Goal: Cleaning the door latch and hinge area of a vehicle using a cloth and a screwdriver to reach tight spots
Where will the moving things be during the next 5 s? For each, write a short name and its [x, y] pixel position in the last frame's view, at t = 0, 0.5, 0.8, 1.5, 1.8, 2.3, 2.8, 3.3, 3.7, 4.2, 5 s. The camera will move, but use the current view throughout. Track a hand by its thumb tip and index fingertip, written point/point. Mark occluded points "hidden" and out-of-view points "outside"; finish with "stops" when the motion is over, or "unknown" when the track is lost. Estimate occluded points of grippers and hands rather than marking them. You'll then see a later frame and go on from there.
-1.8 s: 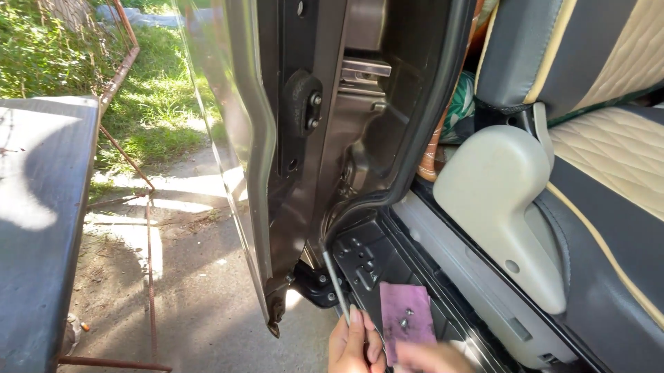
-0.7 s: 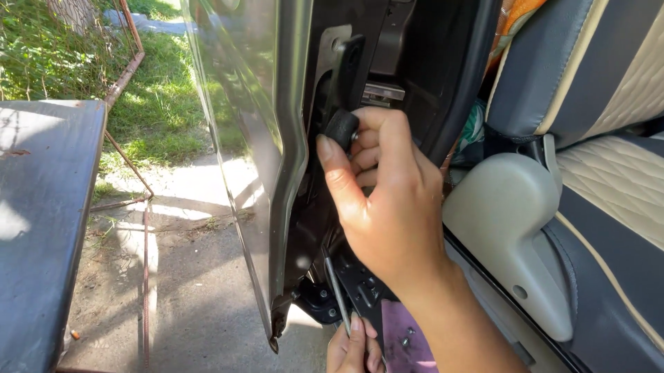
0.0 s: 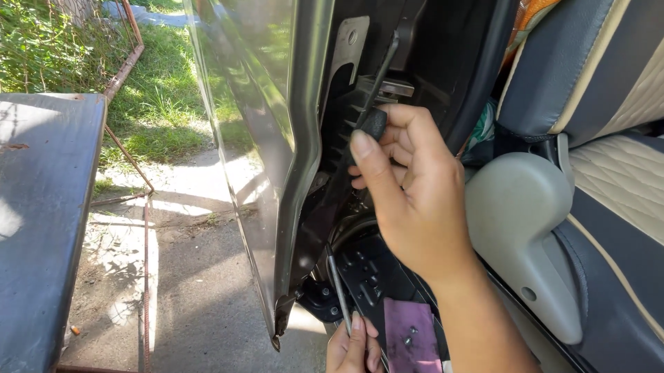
black plastic door latch assembly: [366, 120] [368, 122] [367, 121] [365, 121] [360, 123] [360, 124] [346, 124] [348, 128] [345, 130] [350, 131] [354, 129]
right hand: [360, 142]/[365, 127] [368, 145]/[372, 116] [368, 145]/[385, 114] [368, 146]/[382, 120] [361, 152]/[387, 113] [366, 153]/[383, 113] [356, 156]/[377, 113] [350, 159]/[367, 119] [343, 161]/[364, 123] [343, 158]/[362, 132] [357, 163]/[373, 123]

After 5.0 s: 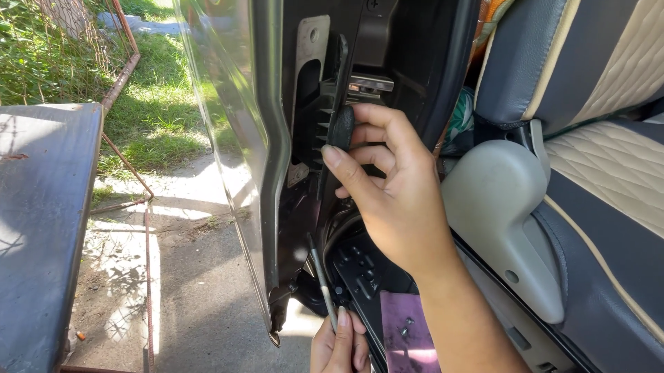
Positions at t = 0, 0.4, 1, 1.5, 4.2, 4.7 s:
black plastic door latch assembly: [337, 125] [330, 125] [328, 128] [325, 132] [330, 164] [330, 164]
screwdriver with black and yellow handle: [331, 309] [334, 307] [336, 304] [339, 304] [364, 326] [386, 336]
left hand: [343, 311]/[366, 332] [344, 312]/[366, 332] [344, 309]/[365, 327] [346, 309]/[366, 328] [358, 330]/[373, 351] [372, 344]/[390, 365]
right hand: [328, 155]/[344, 116] [321, 156]/[337, 113] [321, 157]/[341, 115] [297, 171]/[337, 117] unknown

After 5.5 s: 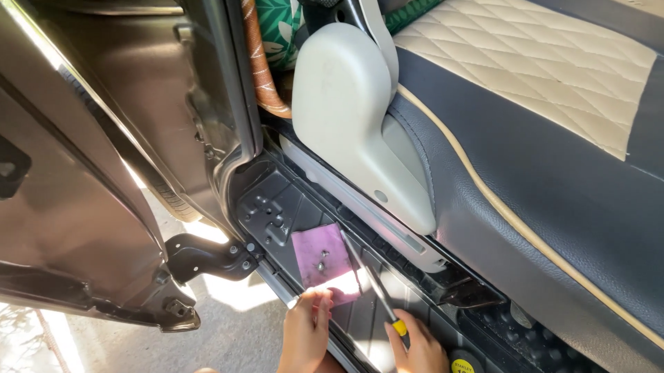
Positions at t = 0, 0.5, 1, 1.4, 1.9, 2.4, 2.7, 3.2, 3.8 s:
stained pink cloth: [325, 264] [325, 264] [325, 264] [325, 264] [324, 270] [320, 291] [319, 292] [305, 296] [293, 294]
left hand: [325, 296]/[332, 298] [322, 296]/[329, 303] [320, 294]/[330, 295] [316, 299]/[322, 310] [313, 294]/[296, 291] [310, 311]/[307, 307] [311, 310]/[291, 283] [296, 319]/[274, 287] [283, 317]/[262, 285]
right hand: [387, 330]/[395, 313] [388, 326]/[395, 312] [344, 304]/[352, 289] [313, 281]/[311, 250] [340, 299]/[324, 272] [336, 290]/[328, 285] [342, 294]/[335, 284] [340, 280]/[334, 268] [330, 276]/[333, 253]

